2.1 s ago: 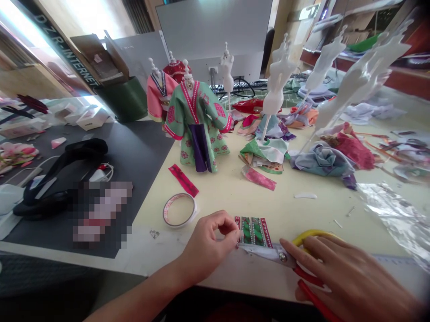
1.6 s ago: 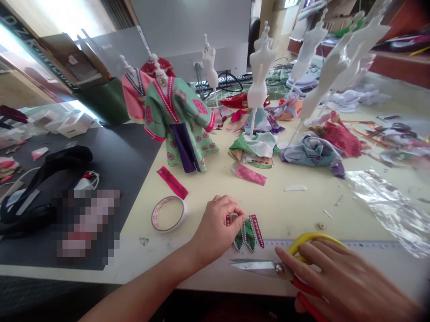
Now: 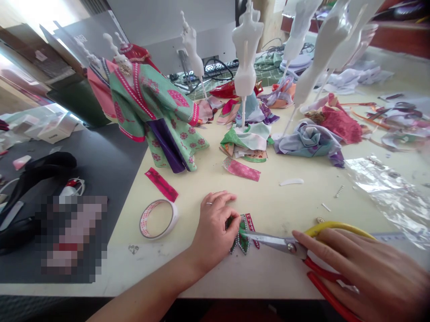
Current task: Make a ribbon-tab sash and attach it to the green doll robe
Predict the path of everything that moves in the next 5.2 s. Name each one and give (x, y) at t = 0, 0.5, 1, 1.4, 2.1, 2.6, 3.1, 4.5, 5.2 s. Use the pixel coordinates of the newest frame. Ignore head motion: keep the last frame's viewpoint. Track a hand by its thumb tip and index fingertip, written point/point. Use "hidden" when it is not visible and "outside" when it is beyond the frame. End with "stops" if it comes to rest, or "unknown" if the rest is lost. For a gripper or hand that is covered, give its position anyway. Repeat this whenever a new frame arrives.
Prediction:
red and yellow scissors: (290, 252) (296, 239) (293, 235) (292, 234) (292, 233) (292, 234) (292, 236) (293, 235) (310, 228)
green pointed ribbon tab: (243, 238) (244, 236) (243, 236) (244, 236) (244, 236) (244, 237) (243, 238) (244, 228) (244, 241)
left hand: (236, 214)/(239, 222) (236, 214)/(239, 222) (236, 214)/(239, 222) (236, 213)/(239, 222) (235, 214)/(239, 221) (236, 214)/(240, 221) (237, 214)/(241, 220) (246, 237)/(245, 233) (251, 245)/(250, 225)

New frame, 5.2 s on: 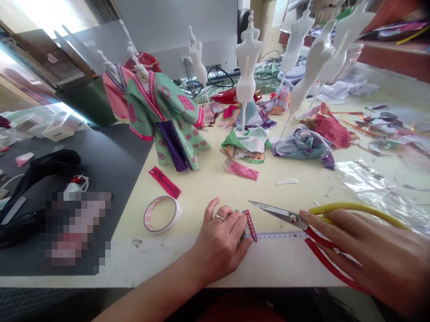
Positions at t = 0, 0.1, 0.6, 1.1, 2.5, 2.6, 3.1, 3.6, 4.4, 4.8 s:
red and yellow scissors: (302, 220) (302, 219) (298, 215) (292, 230) (286, 227) (289, 223) (292, 203) (285, 199) (290, 209) (290, 209)
left hand: (250, 237)/(249, 219) (246, 234)/(248, 218) (228, 217)/(239, 211) (231, 220)/(241, 208) (237, 224)/(246, 209) (237, 224)/(246, 209) (233, 213)/(243, 203) (237, 217)/(243, 211) (250, 248)/(250, 227) (249, 244)/(249, 225)
right hand: (332, 240)/(302, 216) (326, 240)/(302, 211) (309, 235)/(296, 209) (312, 249)/(288, 224) (318, 241)/(284, 223) (322, 240)/(287, 219) (305, 221)/(293, 198) (292, 207)/(286, 198) (244, 201)/(243, 208) (240, 204)/(242, 206)

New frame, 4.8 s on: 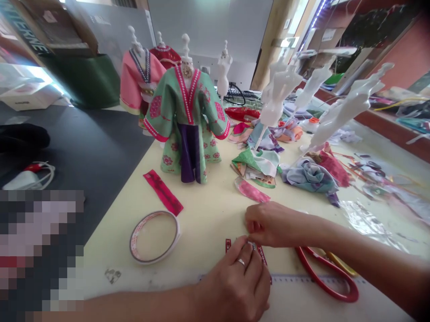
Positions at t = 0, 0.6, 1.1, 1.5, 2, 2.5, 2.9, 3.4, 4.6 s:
green pointed ribbon tab: hidden hidden hidden hidden hidden (250, 247) (250, 248) (250, 249) (252, 259)
red dotted ribbon tab: (262, 255) (262, 255) (262, 255) (262, 255) (262, 255) (262, 255) (262, 255) (262, 255) (258, 247)
left hand: (268, 291)/(266, 264) (264, 285)/(266, 264) (263, 286)/(267, 264) (264, 287)/(267, 266) (264, 289)/(268, 265) (263, 287)/(269, 266) (264, 290)/(267, 267) (264, 293)/(273, 269) (241, 314)/(241, 278)
right hand: (256, 235)/(257, 237) (254, 234)/(257, 235) (254, 234)/(258, 235) (255, 236)/(257, 235) (254, 235)/(258, 235) (253, 233)/(256, 236) (254, 236)/(258, 235) (253, 232)/(257, 236) (264, 296)/(249, 285)

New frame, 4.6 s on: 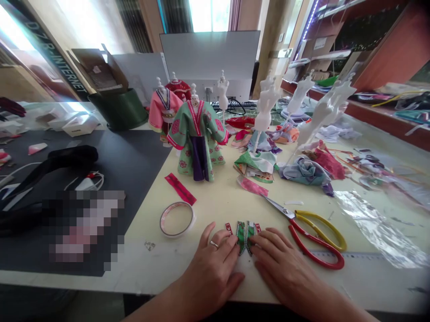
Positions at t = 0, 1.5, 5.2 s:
roll of white double-sided tape: (177, 219) (177, 219) outside
red dotted ribbon tab: (229, 230) (231, 242) (230, 240)
red dotted ribbon tab: (258, 229) (259, 232) (262, 239)
left hand: (242, 270)/(242, 247) (236, 264)/(236, 248) outside
right hand: (260, 260)/(248, 252) (268, 257)/(258, 254) outside

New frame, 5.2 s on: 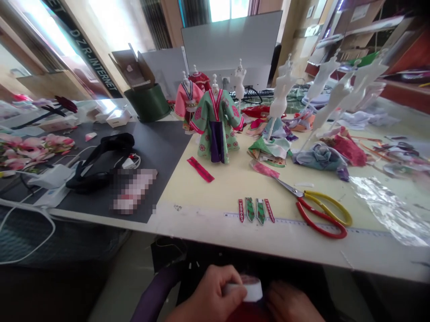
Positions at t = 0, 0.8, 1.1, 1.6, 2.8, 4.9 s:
roll of white double-sided tape: (245, 288) (250, 285) (251, 287) (252, 289) (211, 212) (205, 243)
left hand: (243, 288)/(238, 296) (251, 287)/(247, 292) (252, 288)/(249, 293) (255, 294)/(254, 297) (218, 228)/(221, 223) (217, 234)/(218, 238)
right hand: (271, 295)/(270, 304) (273, 290)/(264, 286) (275, 288)/(266, 282) (274, 296)/(260, 287) (235, 229)/(237, 238) unknown

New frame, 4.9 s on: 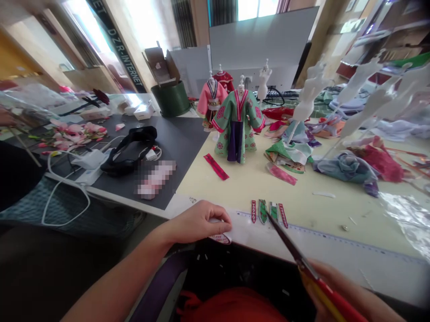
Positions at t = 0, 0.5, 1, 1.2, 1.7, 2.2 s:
roll of white double-sided tape: (220, 235) (212, 226) (214, 231) (215, 233) stops

